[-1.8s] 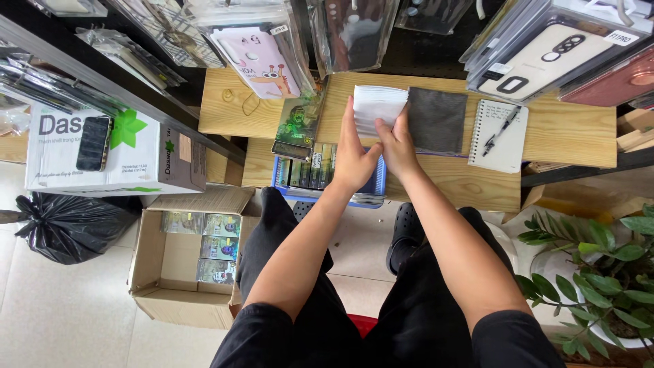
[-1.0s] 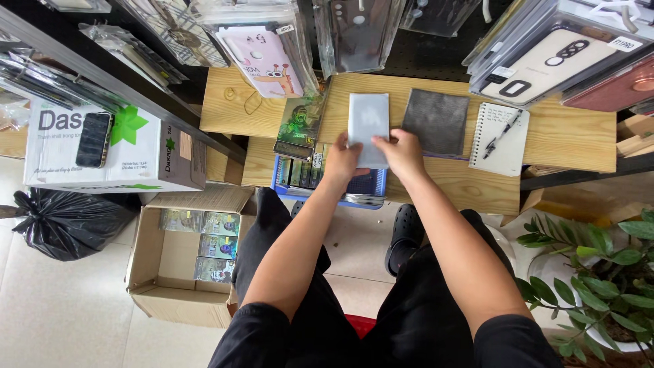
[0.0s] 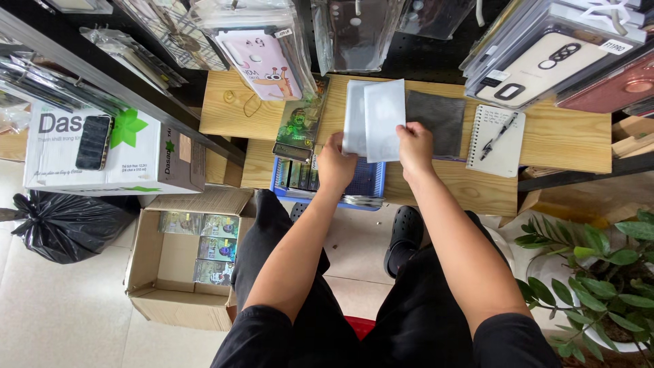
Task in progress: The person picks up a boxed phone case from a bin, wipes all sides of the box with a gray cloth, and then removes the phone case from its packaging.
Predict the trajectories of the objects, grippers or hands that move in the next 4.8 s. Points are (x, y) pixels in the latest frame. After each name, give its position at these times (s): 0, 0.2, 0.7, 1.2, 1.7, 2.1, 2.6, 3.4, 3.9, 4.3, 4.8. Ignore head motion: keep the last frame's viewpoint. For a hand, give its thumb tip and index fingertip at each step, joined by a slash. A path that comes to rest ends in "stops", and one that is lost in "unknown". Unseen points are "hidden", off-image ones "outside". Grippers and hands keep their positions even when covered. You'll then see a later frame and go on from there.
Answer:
stack of white sleeved screen protectors: (357, 119) (357, 119) (375, 111) stops
white paper sleeve: (385, 121) (385, 122) (399, 120) (389, 124) (389, 131) (353, 152) (362, 172) (356, 167) (389, 216) (394, 224) (393, 228)
black glass screen protector with gorilla print: hidden hidden hidden hidden hidden hidden (362, 121) (355, 110) (411, 162) (421, 166) (424, 166)
left hand: (354, 155)/(342, 135) (358, 158)/(345, 136) (326, 146)/(311, 126) (330, 144)/(309, 118) (340, 125)/(334, 111) (350, 116)/(374, 119) (344, 131)/(395, 144) (333, 133)/(383, 137) (371, 170)/(428, 193) (381, 178)/(439, 198) (382, 180)/(440, 202)
right hand: (397, 126)/(396, 126) (397, 129)/(395, 129) (412, 128)/(410, 129) (408, 132)/(407, 134) (406, 138)/(404, 140) (357, 172)/(356, 176) (349, 204)/(350, 194) (352, 213)/(352, 207) (454, 168)/(403, 121) (465, 179)/(414, 130) (472, 178)/(418, 127)

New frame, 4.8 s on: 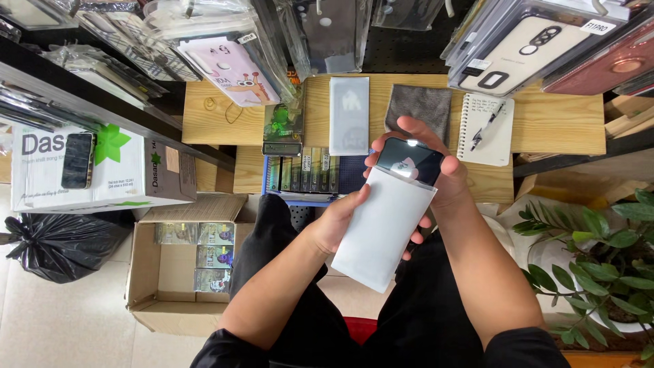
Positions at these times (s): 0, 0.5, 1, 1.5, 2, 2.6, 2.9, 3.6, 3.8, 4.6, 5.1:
white paper sleeve: (382, 228) (385, 229) (384, 229) (387, 226) (385, 230) (364, 263) (357, 253) (352, 241) (350, 240) (272, 114) (290, 119)
black glass screen protector with gorilla print: (409, 163) (414, 160) (411, 158) (430, 145) (455, 151) (376, 201) (364, 195) (354, 182) (356, 184) (308, 155) (324, 165)
left hand: (367, 180)/(429, 198) (369, 182)/(430, 202) (368, 179)/(430, 201) (380, 192)/(430, 206) (381, 191)/(421, 207) (347, 158)/(411, 189) (331, 153)/(394, 175) (320, 155)/(379, 159) (326, 158)/(381, 154) (267, 133)/(330, 130) (284, 134)/(344, 132)
right hand: (458, 172)/(400, 122) (465, 158)/(408, 109) (459, 155)/(404, 110) (489, 117)/(438, 86) (530, 101)/(481, 88) (419, 142)/(380, 133) (413, 130)/(397, 115) (386, 164)/(393, 122) (380, 180)/(377, 126) (329, 247)/(307, 206) (370, 169)/(384, 181)

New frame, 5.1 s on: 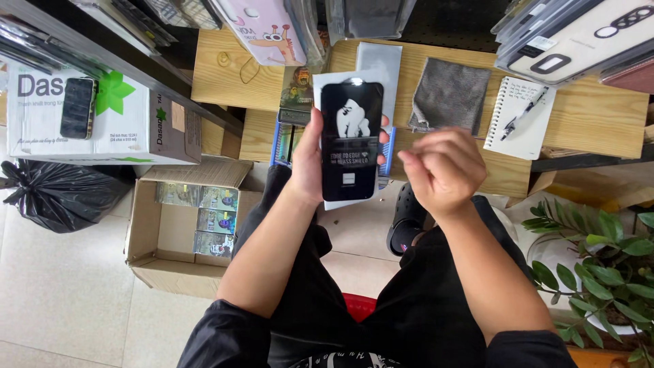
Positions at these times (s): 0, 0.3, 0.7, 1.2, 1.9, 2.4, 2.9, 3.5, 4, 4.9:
white paper sleeve: (320, 84) (359, 102) (328, 89) (291, 75) (298, 78) (294, 75) (342, 89) (345, 88) (364, 106) (366, 107)
black glass screen protector with gorilla print: (350, 140) (377, 158) (356, 143) (329, 125) (335, 132) (334, 131) (364, 150) (364, 149) (376, 166) (379, 166)
left hand: (311, 101)/(378, 105) (349, 121)/(406, 134) (320, 106)/(379, 108) (289, 98)/(350, 92) (294, 103)/(359, 98) (294, 103)/(360, 99) (330, 111)/(389, 119) (328, 105)/(394, 123) (352, 122)/(403, 138) (359, 132)/(403, 138)
right hand: (399, 150)/(411, 164) (396, 157)/(412, 98) (347, 205)/(338, 150) (328, 237)/(309, 195) (340, 227)/(319, 189) (348, 225)/(329, 184) (390, 177)/(375, 128) (378, 184)/(393, 179) (373, 198)/(350, 151) (405, 167)/(406, 105)

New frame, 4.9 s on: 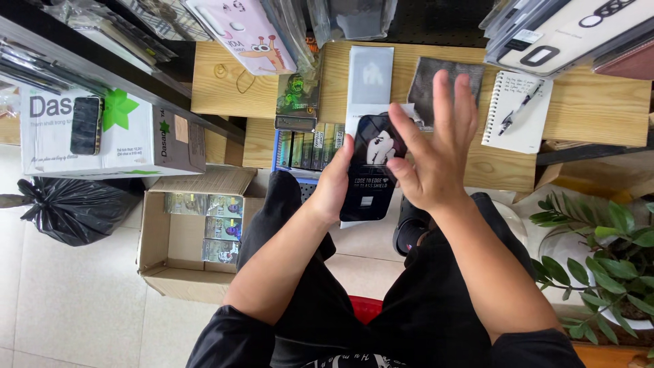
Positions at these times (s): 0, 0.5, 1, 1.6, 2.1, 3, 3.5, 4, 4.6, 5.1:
white paper sleeve: (356, 110) (345, 109) (362, 128) (341, 106) (337, 90) (336, 189) (335, 186) (347, 183) (336, 188) (293, 103)
black glass screen protector with gorilla print: (372, 168) (369, 166) (377, 171) (368, 166) (349, 152) (318, 132) (321, 136) (328, 139) (321, 137) (333, 136)
left hand: (350, 135)/(395, 138) (341, 126)/(400, 142) (365, 148)/(392, 135) (342, 123)/(391, 130) (323, 107)/(372, 108) (282, 106)/(326, 89) (285, 112)/(327, 96) (292, 118)/(339, 104) (273, 114)/(333, 99) (305, 121)/(324, 104)
right hand: (395, 168)/(393, 106) (418, 135)/(427, 151) (379, 177)/(374, 120) (398, 168)/(401, 108) (380, 193)/(372, 128) (372, 226)/(350, 168) (353, 220)/(337, 178) (345, 225)/(325, 186) (359, 224)/(342, 182) (352, 231)/(334, 188)

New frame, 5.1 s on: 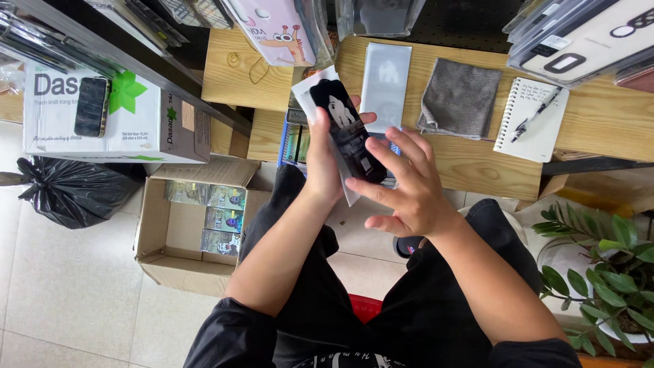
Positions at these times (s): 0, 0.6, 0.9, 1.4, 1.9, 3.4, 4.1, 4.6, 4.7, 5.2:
white paper sleeve: (310, 97) (385, 146) (393, 153) (398, 149) (377, 139) (374, 153) (376, 155) stops
black glass screen protector with gorilla print: (347, 133) (396, 169) (403, 174) (403, 178) (433, 161) (441, 157) stops
left hand: (322, 116)/(340, 100) (390, 169)/(397, 106) (416, 194)/(406, 111) (423, 202)/(395, 105) (389, 148)/(371, 91) (374, 133)/(387, 114) (381, 135)/(392, 110) (382, 135)/(393, 109) (382, 135)/(392, 108) (386, 139)/(396, 108)
right hand: (365, 231)/(348, 185) (414, 214)/(382, 162) (429, 206)/(397, 151) (419, 174)/(414, 108) (481, 130)/(441, 85) (499, 124)/(457, 86) stops

